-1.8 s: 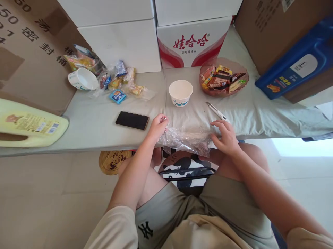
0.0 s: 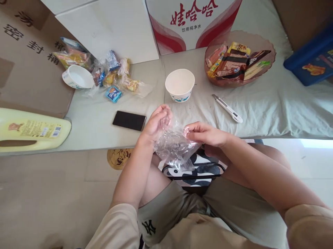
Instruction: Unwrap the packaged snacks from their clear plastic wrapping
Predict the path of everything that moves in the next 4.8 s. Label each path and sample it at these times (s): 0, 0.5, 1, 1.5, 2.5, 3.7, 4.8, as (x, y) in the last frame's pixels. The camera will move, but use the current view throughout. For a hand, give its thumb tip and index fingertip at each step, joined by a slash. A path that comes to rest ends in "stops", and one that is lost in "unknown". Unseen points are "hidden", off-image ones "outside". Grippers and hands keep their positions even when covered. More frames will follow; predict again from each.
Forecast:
clear plastic wrap: (175, 147) (193, 116) (191, 122) (183, 133) (190, 120) (184, 119) hidden
left hand: (169, 110)/(168, 109) (180, 112)/(173, 103) (181, 124)/(179, 116) (175, 121)/(175, 127) (181, 119)/(180, 115) (185, 124)/(188, 121) (162, 122)/(163, 125)
right hand: (184, 138)/(189, 141) (207, 105)/(209, 111) (205, 111)/(206, 115) (193, 135)/(195, 109) (197, 117)/(198, 117) (190, 123)/(195, 116) unknown

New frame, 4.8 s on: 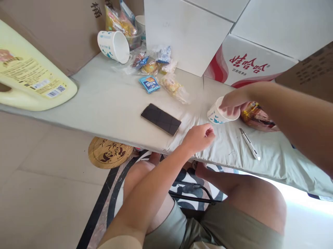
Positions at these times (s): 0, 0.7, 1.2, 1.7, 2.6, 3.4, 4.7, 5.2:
yellow snack packet: (171, 85) (180, 86) (218, 142) (226, 143) (224, 142) (223, 131) (228, 141) (233, 141)
clear plastic wrap: (176, 90) (183, 99) (217, 145) (225, 149) (223, 142) (225, 133) (227, 141) (233, 143)
white utility knife: (250, 145) (250, 145) (250, 145) (250, 145) (250, 145) (250, 143) (306, 140) (306, 140)
left hand: (212, 134)/(212, 137) (211, 138)/(211, 140) (225, 132)/(222, 130) (235, 142)/(226, 131) (226, 142)/(225, 132) (233, 134)/(222, 123) (219, 136)/(222, 129) (218, 136)/(225, 126)

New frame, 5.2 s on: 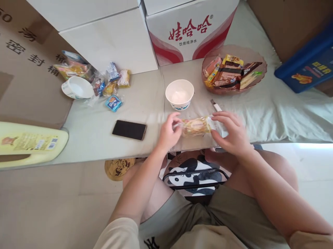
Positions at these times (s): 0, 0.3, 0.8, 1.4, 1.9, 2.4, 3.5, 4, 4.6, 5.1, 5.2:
yellow snack packet: (197, 126) (189, 128) (191, 129) (185, 138) (200, 124) (257, 51) stops
clear plastic wrap: (199, 127) (193, 128) (196, 124) (184, 131) (179, 125) (183, 127) (186, 136) (181, 134) (180, 138) (184, 137) (183, 135)
left hand: (180, 127)/(180, 115) (167, 126)/(171, 124) (181, 133)/(179, 128) (171, 113)/(167, 120) (156, 111)/(153, 118) (160, 111)/(158, 118) (172, 144)/(172, 143) (153, 130)/(151, 130) (155, 126)/(152, 122) (158, 126)/(153, 119) (160, 128)/(155, 118)
right hand: (214, 130)/(211, 120) (219, 121)/(216, 121) (207, 131)/(202, 125) (194, 143)/(192, 133) (206, 132)/(203, 120) (239, 96)/(241, 83) (209, 147)/(205, 145) (202, 148)/(205, 135) (210, 142)/(205, 140) (221, 135)/(217, 132) (218, 139)/(222, 127)

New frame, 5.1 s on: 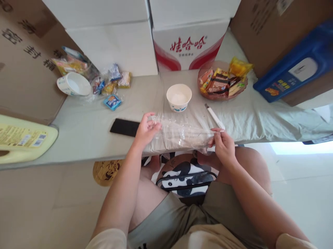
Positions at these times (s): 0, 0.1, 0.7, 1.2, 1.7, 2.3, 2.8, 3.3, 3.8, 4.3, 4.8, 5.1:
clear plastic wrap: (182, 133) (181, 132) (179, 137) (183, 145) (184, 129) (192, 124) (185, 128) (185, 131) (184, 123) (188, 125) (185, 119) (190, 118)
left hand: (159, 122)/(155, 116) (161, 124)/(156, 116) (155, 123)/(154, 119) (163, 130)/(170, 122) (167, 112)/(170, 110) (183, 117)/(179, 116) (171, 119)/(174, 126) (172, 118)/(175, 121) (177, 119)/(175, 117) (171, 114)/(170, 119) (173, 117)/(167, 116) (189, 124)/(184, 115)
right hand: (215, 131)/(211, 130) (212, 134)/(215, 125) (199, 139)/(197, 135) (201, 159)/(200, 143) (184, 130)/(186, 131) (200, 117)/(197, 118) (202, 114)/(197, 116) (190, 125)/(191, 120) (191, 124)/(194, 124) (204, 113)/(200, 121) (196, 119)/(200, 118) (190, 123)/(195, 124)

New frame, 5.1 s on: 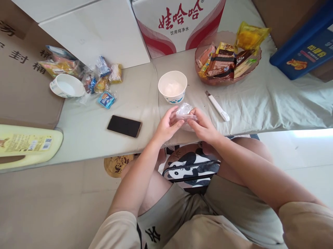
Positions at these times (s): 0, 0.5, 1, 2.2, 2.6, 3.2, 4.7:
clear plastic wrap: (185, 113) (180, 117) (165, 112) hidden hidden hidden hidden
blue snack packet: (107, 100) (107, 100) (107, 100) (107, 100) (108, 100) (114, 100) (168, 118)
clear plastic wrap: hidden hidden hidden hidden (107, 100) (117, 99) (174, 117)
left hand: (184, 121)/(179, 109) (181, 117)/(178, 113) (164, 108)/(158, 110) (122, 79)/(120, 78) (117, 111)/(110, 95) (119, 104)/(113, 94) (166, 111)/(164, 112)
right hand: (185, 119)/(191, 120) (181, 121)/(186, 118) (178, 119)/(180, 120) (177, 130)/(175, 131) (175, 130)/(174, 131) (177, 132)/(175, 133) (187, 120)/(185, 122)

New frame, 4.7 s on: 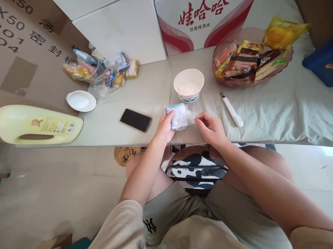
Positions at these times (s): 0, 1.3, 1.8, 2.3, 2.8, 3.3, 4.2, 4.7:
white utility knife: (232, 109) (226, 113) (196, 127) (199, 130) (235, 111) (234, 115) stops
blue snack packet: (178, 116) (173, 114) (178, 112) (162, 108) (186, 121) (190, 127) (197, 121) (198, 121)
clear plastic wrap: (183, 116) (177, 114) (187, 114) (165, 106) (189, 118) (188, 125) (192, 117) (187, 118)
left hand: (177, 109)/(174, 110) (177, 115)/(167, 107) (183, 118)/(173, 109) (163, 110)/(153, 104) (186, 121)/(180, 109) (178, 116)/(176, 116) (175, 114)/(166, 103) (167, 110)/(165, 112)
right hand: (196, 120)/(195, 122) (230, 119)/(229, 117) (198, 132)/(197, 132) (204, 133)/(201, 137) (238, 116)/(236, 111) (205, 134)/(202, 120) (220, 124)/(224, 107) (221, 134)/(218, 136)

